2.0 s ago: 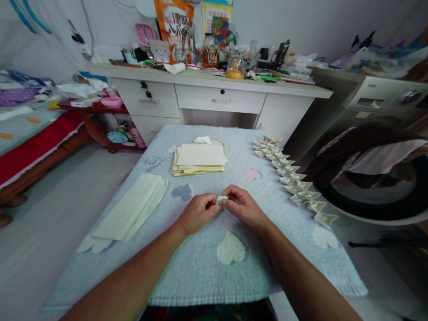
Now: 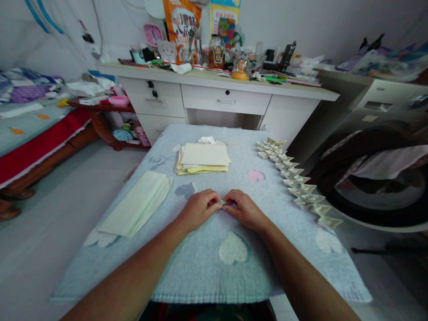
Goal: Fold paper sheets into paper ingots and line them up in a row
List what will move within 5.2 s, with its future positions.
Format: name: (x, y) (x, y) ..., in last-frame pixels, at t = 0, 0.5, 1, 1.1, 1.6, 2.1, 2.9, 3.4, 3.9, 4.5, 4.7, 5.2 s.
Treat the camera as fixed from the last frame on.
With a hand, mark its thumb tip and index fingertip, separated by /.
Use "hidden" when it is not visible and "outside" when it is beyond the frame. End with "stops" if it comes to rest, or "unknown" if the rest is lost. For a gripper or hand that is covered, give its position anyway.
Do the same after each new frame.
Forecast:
small folded paper ingot: (223, 203) (220, 200) (220, 199) (221, 199) (221, 197) (221, 191) (223, 193) (222, 195) (222, 197) (218, 196) (219, 194) (218, 197)
left hand: (221, 206)/(220, 207) (219, 207)/(219, 199) (221, 203)/(220, 200) (221, 203)/(220, 201) (216, 195)/(218, 197) (212, 186)/(209, 188) (219, 191)/(217, 188) (219, 194)/(218, 195) (222, 198)/(220, 200) (209, 182)/(218, 196) (217, 191)/(221, 195) (212, 185)/(218, 193)
right hand: (223, 207)/(224, 207) (227, 208)/(224, 195) (226, 197)/(220, 197) (225, 198)/(219, 197) (231, 194)/(228, 196) (234, 187)/(235, 190) (227, 195)/(229, 196) (223, 198)/(225, 204) (222, 202)/(222, 205) (222, 200)/(225, 211) (223, 200)/(222, 210) (221, 200)/(220, 212)

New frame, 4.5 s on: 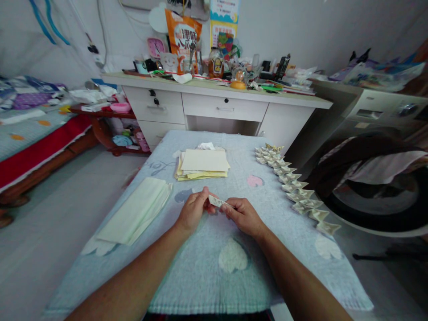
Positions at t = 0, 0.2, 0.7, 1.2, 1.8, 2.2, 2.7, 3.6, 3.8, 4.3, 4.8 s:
left hand: (208, 188)/(218, 202) (217, 197)/(221, 200) (212, 191)/(218, 199) (215, 194)/(219, 196) (220, 199)/(223, 196) (222, 201)/(223, 193) (226, 205)/(225, 200) (225, 205)/(225, 198) (225, 205)/(224, 196) (224, 206)/(222, 202) (224, 207)/(224, 203)
right hand: (222, 206)/(224, 217) (222, 206)/(221, 216) (221, 206)/(220, 218) (223, 207)/(227, 220) (228, 201)/(226, 210) (223, 205)/(226, 205) (226, 203)/(230, 206) stops

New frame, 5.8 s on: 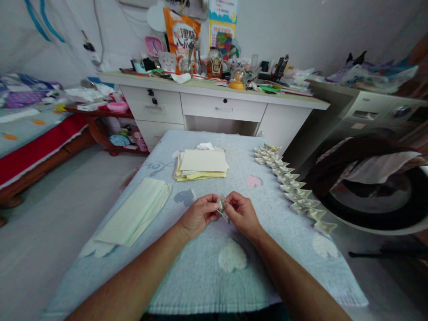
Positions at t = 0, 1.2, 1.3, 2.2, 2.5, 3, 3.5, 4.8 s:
small folded paper ingot: (222, 207) (222, 203) (221, 203) (222, 207) (222, 206) (220, 208) (222, 205) (259, 175)
left hand: (219, 206)/(219, 204) (219, 203)/(218, 201) (219, 203)/(218, 200) (218, 201)/(219, 196) (218, 200)/(219, 196) (217, 198)/(219, 197) (215, 196)/(217, 197) (214, 202)/(215, 197)
right hand: (223, 204)/(226, 209) (224, 207)/(221, 203) (224, 207)/(221, 203) (224, 206)/(223, 204) (225, 206)/(224, 204) (224, 209)/(221, 204) (228, 204)/(224, 204) (269, 172)/(267, 174)

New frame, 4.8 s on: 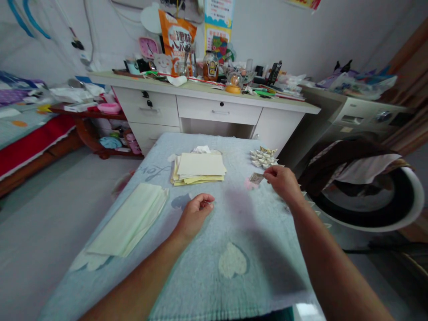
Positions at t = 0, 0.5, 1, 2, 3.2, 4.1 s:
left hand: (213, 206)/(214, 201) (214, 207)/(215, 202) (214, 208)/(215, 204) (205, 200)/(206, 198) (182, 191)/(179, 184) (183, 190)/(178, 181)

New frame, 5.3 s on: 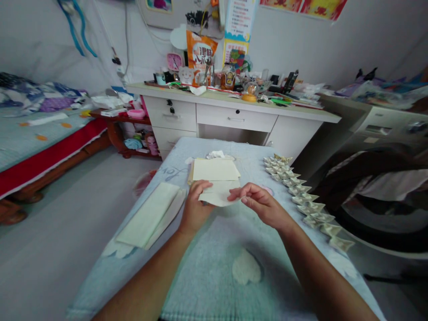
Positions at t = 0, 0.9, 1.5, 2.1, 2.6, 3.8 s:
cream paper sheet with printed back: (219, 192) (234, 216) (233, 210) (234, 220) (234, 216) (233, 212)
right hand: (243, 199)/(243, 200) (244, 227)/(236, 218) (243, 216)/(244, 222) (242, 235)/(235, 223) (245, 230)/(240, 228) (246, 216)/(251, 220)

